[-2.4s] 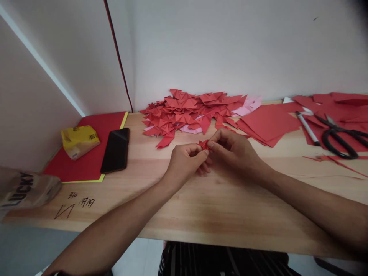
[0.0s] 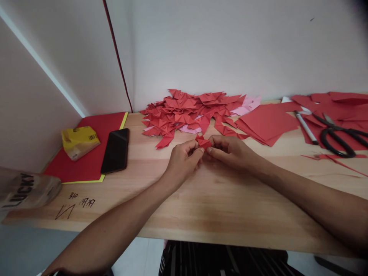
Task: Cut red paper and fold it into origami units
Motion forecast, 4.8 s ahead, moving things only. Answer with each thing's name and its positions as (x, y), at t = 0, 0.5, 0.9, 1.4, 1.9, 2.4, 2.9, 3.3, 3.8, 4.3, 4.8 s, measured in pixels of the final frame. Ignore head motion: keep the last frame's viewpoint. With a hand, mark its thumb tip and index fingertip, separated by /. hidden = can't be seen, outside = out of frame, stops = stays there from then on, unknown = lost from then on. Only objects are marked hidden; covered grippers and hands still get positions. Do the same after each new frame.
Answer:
left hand: (203, 150)/(201, 159) (204, 152)/(201, 161) (201, 151)/(199, 159) (202, 148)/(199, 155) (203, 145)/(202, 151) (202, 147)/(201, 151) (204, 148)/(203, 151) (204, 148)/(202, 152) (202, 149)/(200, 151) (201, 146)/(201, 151) (201, 141)/(199, 150)
right hand: (208, 151)/(211, 156) (208, 149)/(213, 157) (206, 150)/(210, 155) (207, 147)/(213, 144) (207, 147)/(212, 148) (209, 148)/(206, 148) (211, 148)/(205, 147) (210, 148)/(208, 150) (210, 147)/(205, 150) (211, 147)/(206, 151) (212, 140)/(211, 149)

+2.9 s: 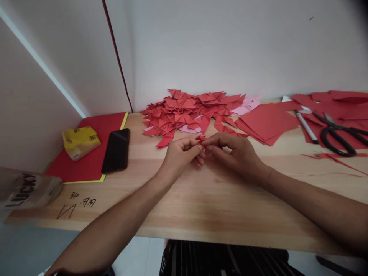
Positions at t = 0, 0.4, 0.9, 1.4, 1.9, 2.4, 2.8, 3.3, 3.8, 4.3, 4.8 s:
right hand: (211, 148)/(204, 147) (210, 148)/(208, 150) (210, 147)/(205, 150) (211, 147)/(205, 151) (212, 140)/(210, 148) (206, 146)/(213, 153) (207, 150)/(216, 154) (208, 147)/(211, 153) (207, 149)/(215, 153) stops

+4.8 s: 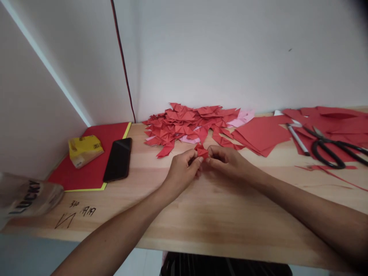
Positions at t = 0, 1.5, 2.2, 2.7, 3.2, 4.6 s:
small red folded origami piece: (202, 152) (222, 158) (220, 161) (220, 161) (220, 157) (213, 157)
left hand: (203, 158)/(201, 165) (220, 165)/(218, 167) (219, 163)/(212, 165) (217, 164)/(213, 160) (222, 165)/(212, 164) (203, 152)/(196, 157)
right hand: (207, 160)/(213, 164) (223, 170)/(227, 173) (223, 170)/(224, 172) (226, 162)/(233, 164) (227, 161)/(235, 162) (229, 157)/(225, 151)

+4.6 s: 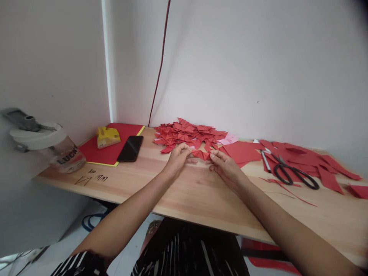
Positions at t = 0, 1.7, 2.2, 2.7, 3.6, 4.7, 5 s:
small red folded origami piece: (200, 155) (200, 157) (199, 155) (201, 158) (200, 162) stops
left hand: (194, 150)/(189, 153) (192, 150)/(188, 152) (186, 150)/(183, 152) (185, 155)/(184, 156) (184, 156)/(186, 155) (199, 166)/(199, 161) (199, 166)/(198, 161)

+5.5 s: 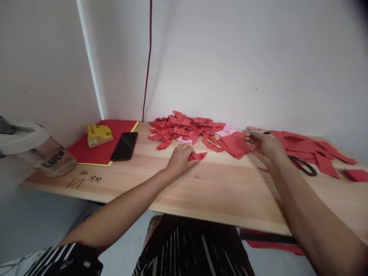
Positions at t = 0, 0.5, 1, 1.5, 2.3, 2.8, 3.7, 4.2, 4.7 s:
white pen with black end: (256, 132) (220, 134) (210, 141) (210, 143) stops
right hand: (250, 130)/(247, 132) (227, 127)/(212, 140) (205, 147)/(205, 152) (202, 152)/(203, 155) stops

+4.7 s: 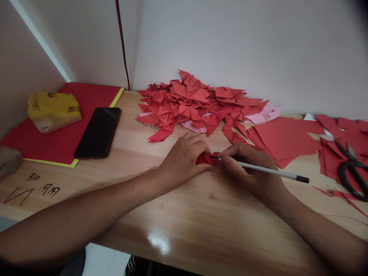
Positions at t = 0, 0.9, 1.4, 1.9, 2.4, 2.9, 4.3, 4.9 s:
white pen with black end: (260, 169) (260, 169) (259, 169) (269, 169) (264, 168) stops

